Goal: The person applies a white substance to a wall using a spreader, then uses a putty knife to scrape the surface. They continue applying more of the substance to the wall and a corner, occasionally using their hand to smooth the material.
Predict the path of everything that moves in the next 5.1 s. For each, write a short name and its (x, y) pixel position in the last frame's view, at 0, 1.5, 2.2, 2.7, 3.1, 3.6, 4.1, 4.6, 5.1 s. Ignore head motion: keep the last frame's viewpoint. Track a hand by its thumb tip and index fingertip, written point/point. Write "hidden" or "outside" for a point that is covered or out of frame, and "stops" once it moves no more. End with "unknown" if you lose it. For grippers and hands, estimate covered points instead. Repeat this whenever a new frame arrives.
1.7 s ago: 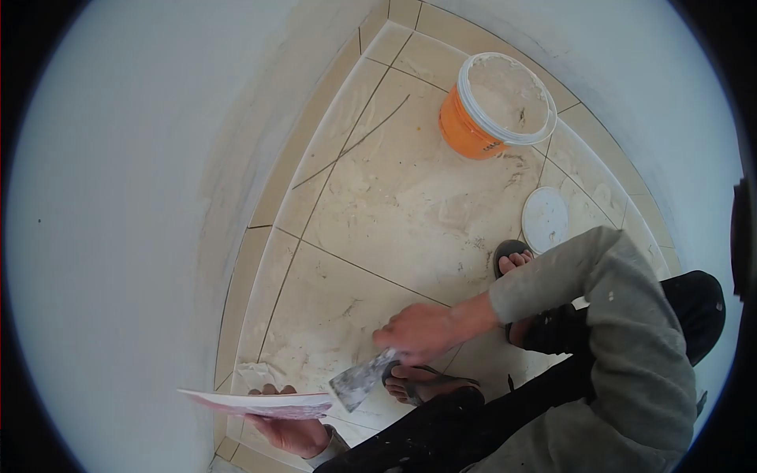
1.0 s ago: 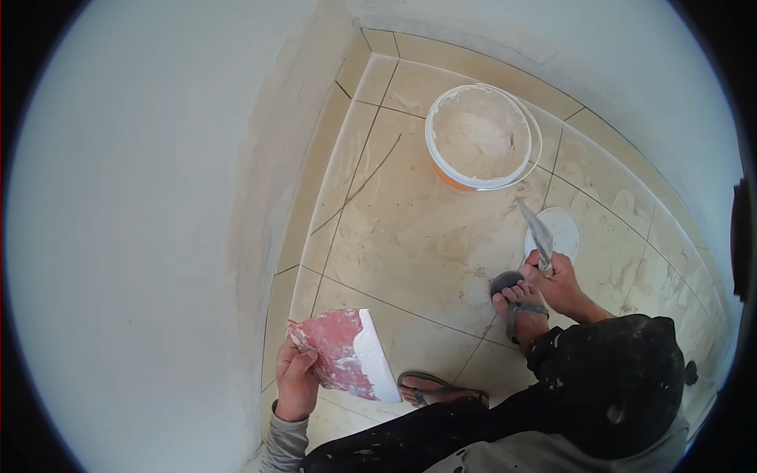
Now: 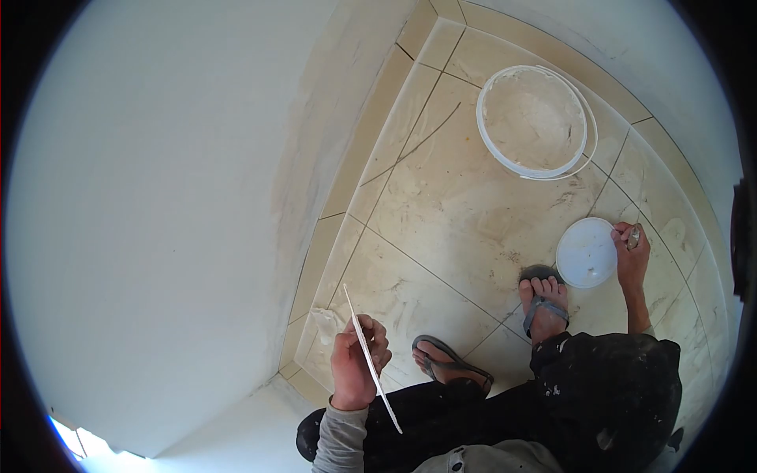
red plastic spreader: (371, 359) (410, 202) (354, 109) (366, 110) (388, 81) (358, 72) (332, 174) (354, 110) (379, 80)
metal putty knife with green handle: (634, 236) (602, 198) stops
left hand: (354, 330)/(369, 325) (409, 249)/(421, 236) (274, 421)/(268, 414) (272, 421)/(261, 413) (276, 435)/(266, 427) (272, 428)/(263, 421) stops
right hand: (616, 232)/(624, 236) (415, 236)/(405, 206) (363, 130)/(342, 120) (378, 136)/(352, 119) (399, 109)/(393, 75) (377, 93)/(360, 64) (339, 198)/(324, 162) (365, 131)/(338, 129) (390, 106)/(375, 77)

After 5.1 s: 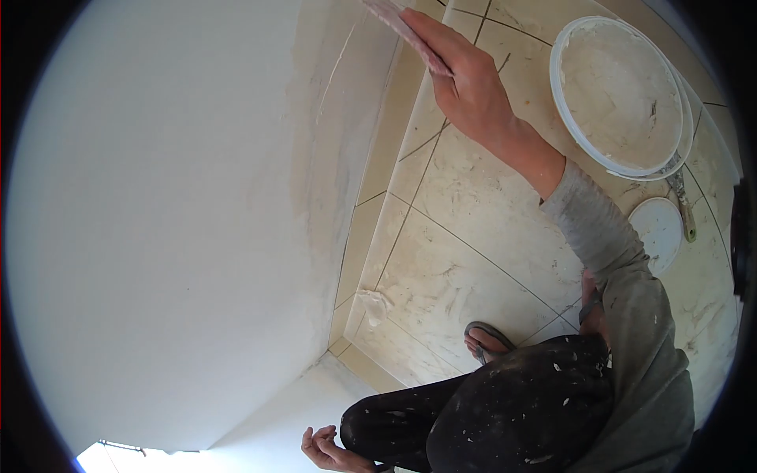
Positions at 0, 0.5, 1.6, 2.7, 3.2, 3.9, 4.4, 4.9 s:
red plastic spreader: (408, 33) (362, 168) outside (406, 34) (428, 34) (375, 159) (385, 16) outside
right hand: (429, 68)/(401, 30) (388, 186)/(355, 162) (457, 26)/outside (428, 58)/(400, 47) (455, 57)/(434, 28) (413, 171)/(381, 152) (416, 42)/(385, 21) (450, 1)/outside

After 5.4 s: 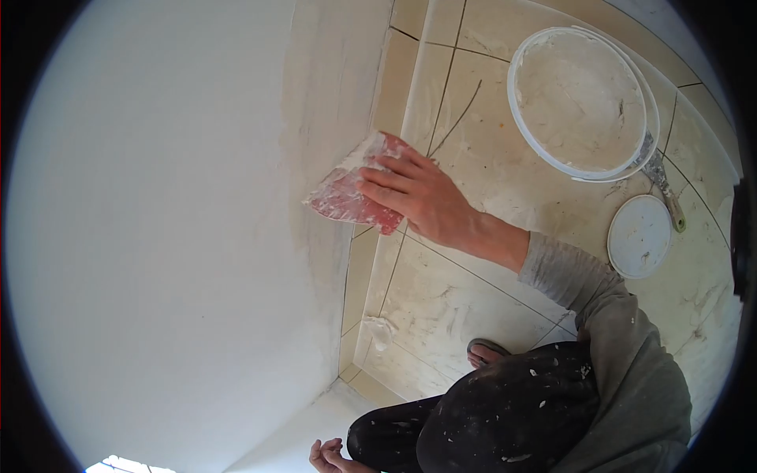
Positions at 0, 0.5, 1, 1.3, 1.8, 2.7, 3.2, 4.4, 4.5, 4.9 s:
red plastic spreader: (361, 186) (365, 115) (390, 59) (346, 136) (368, 168) (376, 87) (347, 163) (386, 165) (384, 130) (343, 202)
right hand: (395, 197)/(366, 179) (389, 133)/(361, 132) (414, 88)/(395, 54) (388, 157)/(359, 130) (396, 191)/(371, 189) (417, 116)/(392, 87) (384, 191)/(355, 161) (415, 180)/(387, 162) (414, 159)/(393, 130) (374, 230)/(346, 201)

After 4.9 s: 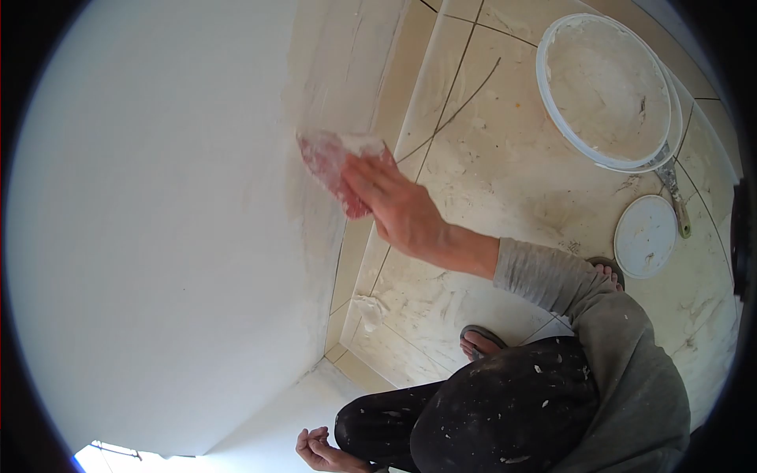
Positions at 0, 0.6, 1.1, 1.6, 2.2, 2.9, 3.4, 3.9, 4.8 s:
red plastic spreader: (347, 168) (368, 124) (397, 101) (361, 224) (344, 177) (344, 147) (392, 185) (436, 127) (380, 22)
right hand: (378, 201)/(350, 167) (393, 158)/(367, 152) (425, 136)/(402, 107) (387, 242)/(355, 220) (377, 205)/(345, 178) (379, 181)/(351, 149) (413, 195)/(401, 185) (457, 135)/(446, 116) (401, 55)/(367, 38)

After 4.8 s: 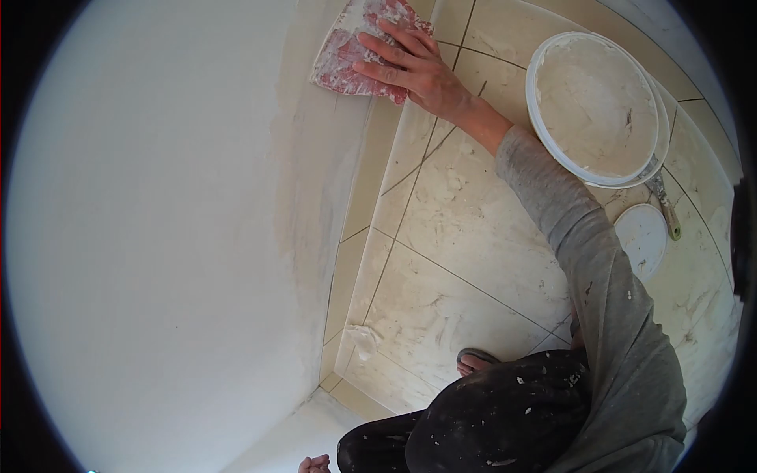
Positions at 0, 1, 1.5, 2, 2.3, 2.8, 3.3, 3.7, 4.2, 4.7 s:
red plastic spreader: (367, 50) (360, 81) (410, 118) (357, 46) (398, 82) (357, 77) (376, 35) (407, 79) (385, 105) (342, 70)
right hand: (387, 82)/(354, 67) (382, 121)/(351, 109) (426, 154)/(397, 135) (379, 89)/(344, 65) (410, 118)/(380, 96) (376, 123)/(343, 107) (399, 77)/(367, 52) (419, 119)/(389, 93) (401, 151)/(368, 128) (366, 121)/(330, 97)

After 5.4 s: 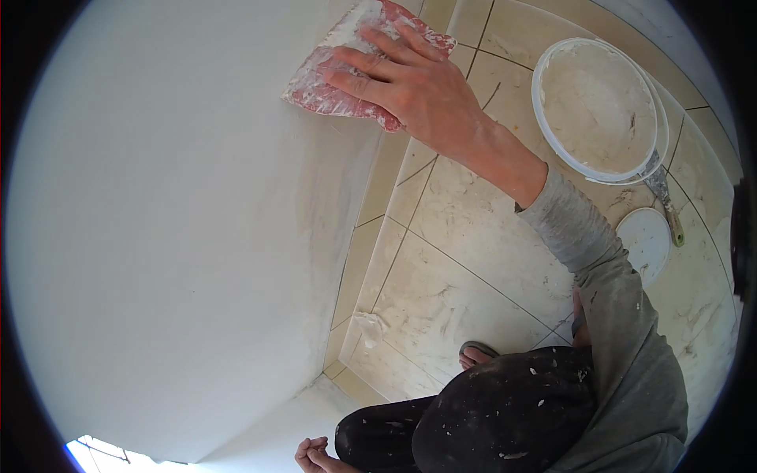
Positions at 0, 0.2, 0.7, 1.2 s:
red plastic spreader: (361, 65) (362, 72) (391, 52) (378, 59)
right hand: (373, 96)/(336, 75) (374, 108)/(341, 90) (400, 94)/(363, 72) (400, 81)/(367, 65)

